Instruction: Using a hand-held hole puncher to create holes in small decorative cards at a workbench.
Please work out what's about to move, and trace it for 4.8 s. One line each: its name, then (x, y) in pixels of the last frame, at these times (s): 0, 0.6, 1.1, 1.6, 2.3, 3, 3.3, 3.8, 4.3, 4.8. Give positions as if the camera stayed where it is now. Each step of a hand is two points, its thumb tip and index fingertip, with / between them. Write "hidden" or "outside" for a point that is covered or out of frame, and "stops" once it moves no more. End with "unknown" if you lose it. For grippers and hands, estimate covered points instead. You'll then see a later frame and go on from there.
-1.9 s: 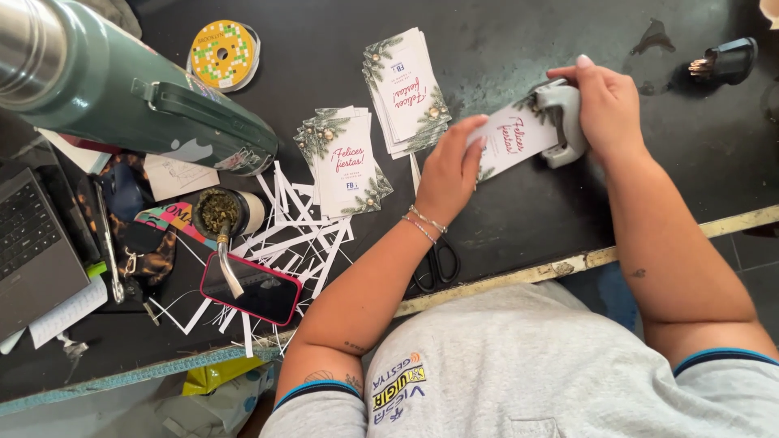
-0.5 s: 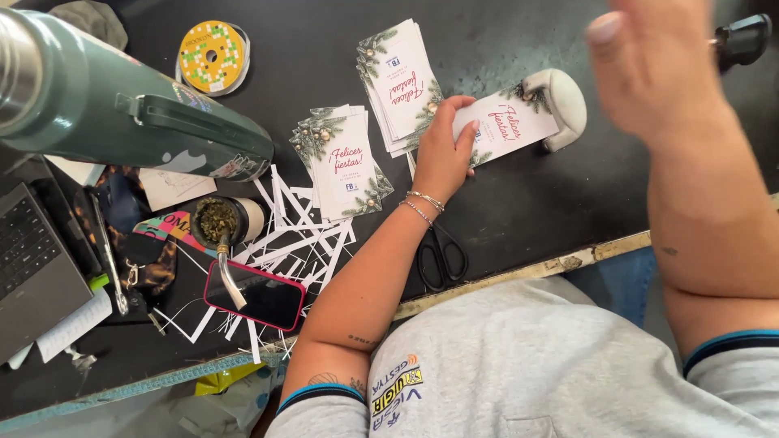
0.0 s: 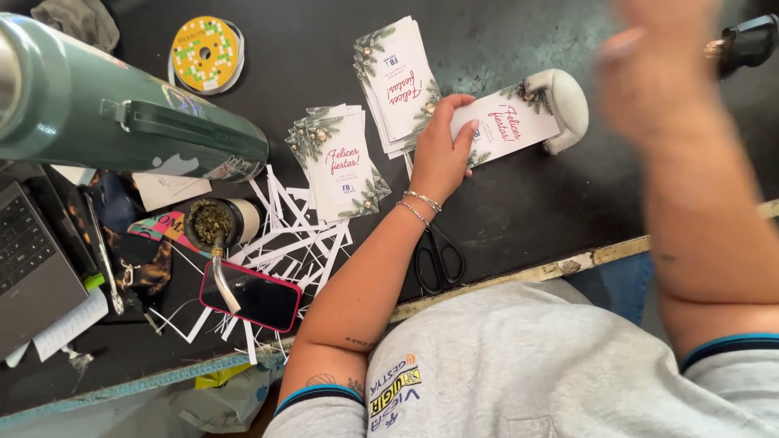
Felices fiestas card: (506, 124) (484, 128) (497, 115) (501, 112) (341, 179) (330, 178) stops
left hand: (473, 121)/(473, 105) (450, 123)/(451, 104) (445, 121)/(444, 101) (444, 122)/(445, 108) (329, 205)/(317, 183) (436, 134)/(421, 84) (431, 124)/(422, 99) (408, 123)/(434, 105) (405, 124)/(419, 110) (418, 117)/(416, 121)
right hand: (543, 88)/(534, 65) outside (536, 83)/(543, 78) (541, 75)/(550, 63) (527, 77)/(531, 76) (518, 87)/(521, 84) (517, 92)/(516, 92) stops

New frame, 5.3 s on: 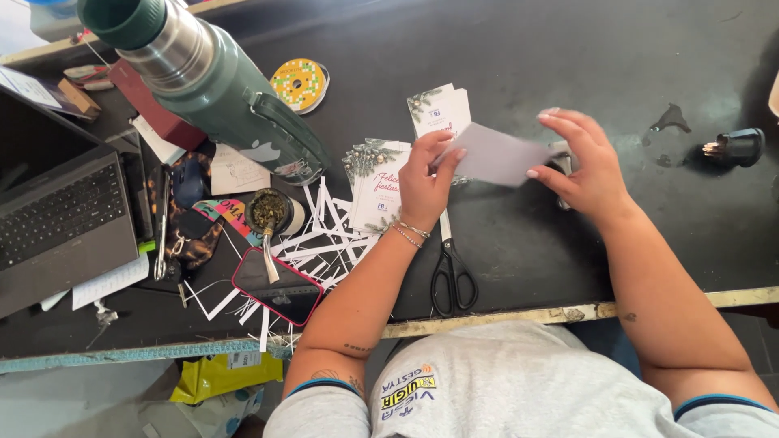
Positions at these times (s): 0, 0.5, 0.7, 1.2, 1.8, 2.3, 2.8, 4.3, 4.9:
Felices fiestas card: (497, 156) (506, 149) (500, 137) (485, 130) (544, 133) (552, 110) (550, 112) (520, 168) (521, 182)
Felices fiestas card: hidden (490, 135) (487, 138) (480, 144) (441, 130) stops
left hand: (459, 153)/(449, 137) (471, 156)/(444, 126) (504, 175)/(490, 142) (470, 157)/(472, 143) (434, 149)/(414, 122) (426, 148)/(430, 134) (464, 189)/(434, 187) (467, 170)/(473, 161) (479, 177)/(487, 172)
right hand: (524, 169)/(541, 120) (535, 158)/(546, 155) (524, 163)/(532, 164) (500, 181)/(510, 154) (560, 134)/(578, 130) (563, 128)/(573, 134) (561, 130)/(569, 134) (580, 124)/(586, 126) (554, 147)/(560, 158)

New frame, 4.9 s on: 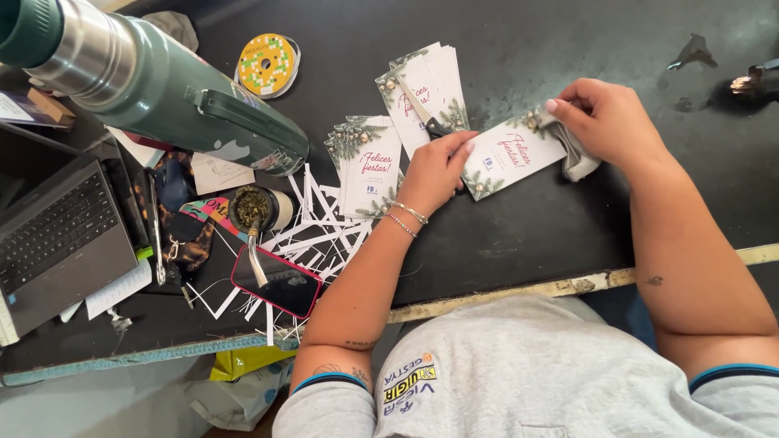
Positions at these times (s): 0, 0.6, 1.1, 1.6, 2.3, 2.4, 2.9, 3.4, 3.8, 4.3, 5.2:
gray hole punch: (573, 146) (575, 146) (574, 145) (571, 143) (590, 110) (586, 111) (584, 107) (578, 112) (569, 132) (571, 140) (571, 139)
Felices fiestas card: (511, 153) (516, 158) (516, 155) (506, 153) (503, 136) (500, 139) (502, 139) (505, 139) (516, 146) (514, 156) (514, 154)
left hand: (468, 147)/(479, 139) (474, 149)/(486, 142) (470, 146)/(481, 141) (462, 143)/(472, 138) (450, 129)/(462, 121) (450, 131)/(462, 121) (450, 137)/(463, 119) (459, 141)/(469, 124) (470, 144)/(483, 133) stops
right hand: (552, 103)/(560, 115) (549, 105)/(559, 118) (549, 104)/(560, 118) (559, 94)/(584, 119) (634, 41)/(608, 55) (625, 49)/(598, 59) (628, 67)/(603, 67) (619, 72)/(595, 72) (582, 71)/(558, 90) (564, 82)/(554, 104) (567, 83)/(554, 106)

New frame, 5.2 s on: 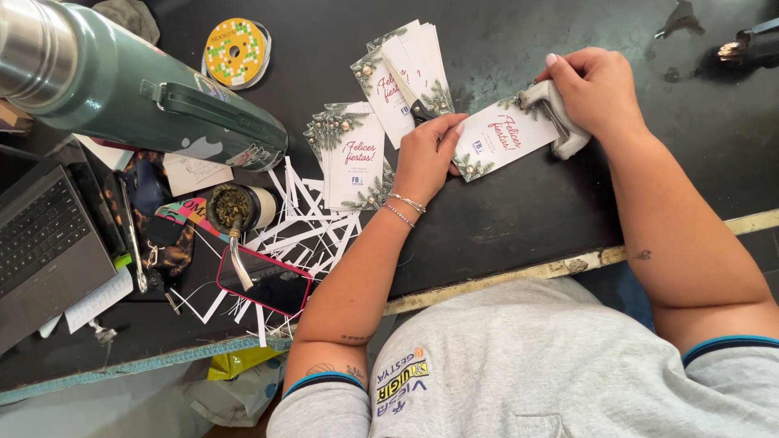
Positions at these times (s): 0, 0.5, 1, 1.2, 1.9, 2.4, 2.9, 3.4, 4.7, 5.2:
black-handled scissors: (417, 108) (417, 108) (417, 108) (417, 108) (417, 108) (417, 108) (417, 108) (417, 108) (435, 108) (435, 102)
Felices fiestas card: (503, 136) (499, 136) (492, 140) (468, 131) (477, 115) (387, 166) (354, 161) stops
Felices fiestas card: (398, 88) (398, 88) (398, 88) (398, 88) (398, 88) (398, 88) (398, 88) (401, 86) (375, 57) (449, 128)
left hand: (459, 130)/(468, 121) (457, 128)/(467, 120) (450, 127)/(461, 122) (426, 121)/(435, 114) (422, 114)/(427, 110) (380, 195)/(377, 204) (351, 189)/(327, 173) (410, 107)/(366, 58) (344, 40)/(327, 24) (439, 84)/(439, 62)
right hand: (554, 59)/(541, 83) (663, 24)/(660, 45) outside outside/(592, 15) (528, 92)/(532, 91) (508, 109)/(518, 112) (503, 112)/(510, 115) (462, 168)/(455, 145) (458, 172)/(447, 159) (502, 112)/(496, 78)

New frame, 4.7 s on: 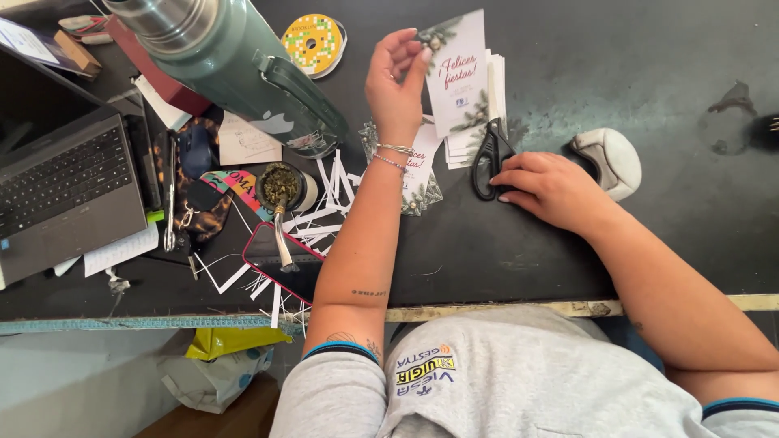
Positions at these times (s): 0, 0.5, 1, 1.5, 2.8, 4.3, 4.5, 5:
gray hole punch: (606, 162) (606, 162) (606, 162) (620, 166) (625, 170) (637, 166) stops
Felices fiestas card: (458, 73) (519, 150) (563, 133) (557, 173) (571, 172) (573, 176) (564, 174) (557, 158)
left hand: (426, 53)/(415, 35) (513, 109)/(518, 89) (525, 160)/(520, 136) (525, 161)/(518, 163) (538, 158)/(535, 162) (538, 160)/(539, 164) (539, 160)/(539, 163) (517, 143)/(514, 145)
right hand: (502, 196)/(495, 182) (563, 147)/(562, 115) (631, 101)/(634, 110) (600, 130)/(600, 134) (601, 128)/(601, 137) (734, 85)/(763, 7) (613, 123)/(619, 58) (722, 81)/(678, 71)

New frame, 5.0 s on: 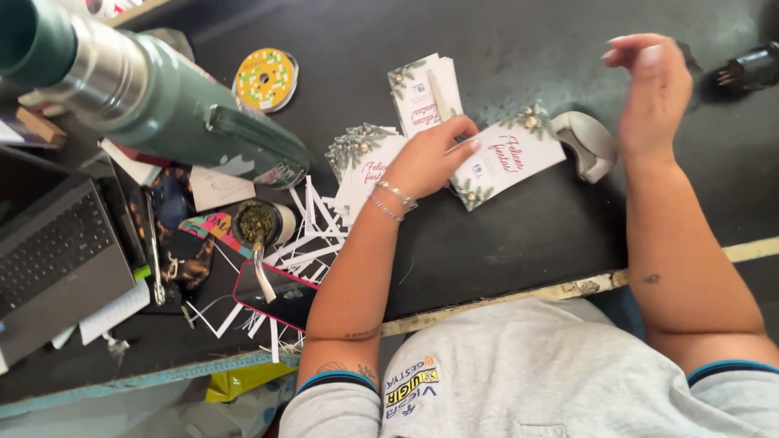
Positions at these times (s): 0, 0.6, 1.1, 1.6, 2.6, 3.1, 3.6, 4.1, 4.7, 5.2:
black-handled scissors: (444, 114) (444, 114) (444, 114) (444, 114) (448, 135) (458, 139) (472, 136) (544, 164) stops
Felices fiestas card: (505, 156) (452, 168) (378, 177) (382, 190) stops
Felices fiestas card: (420, 102) (420, 102) (420, 102) (420, 102) (425, 111) (426, 106) (407, 95) (486, 74) (505, 123) (508, 154)
left hand: (474, 143)/(472, 145) (412, 169)/(403, 174) (364, 192)/(342, 206) (424, 106)/(384, 69) (404, 82)/(386, 50) (418, 96)/(397, 62) (369, 71)/(363, 62) (438, 86)/(438, 70) (458, 145)/(446, 135) (461, 149)/(455, 138)
right hand: (648, 53)/(610, 48) (540, 120)/(548, 101) (527, 131)/(525, 121) (513, 143)/(512, 132) (469, 188)/(471, 180) (470, 191)/(477, 185) (478, 185)/(485, 177) (531, 114)/(532, 85) (555, 129)/(554, 111) (550, 129)/(559, 127)

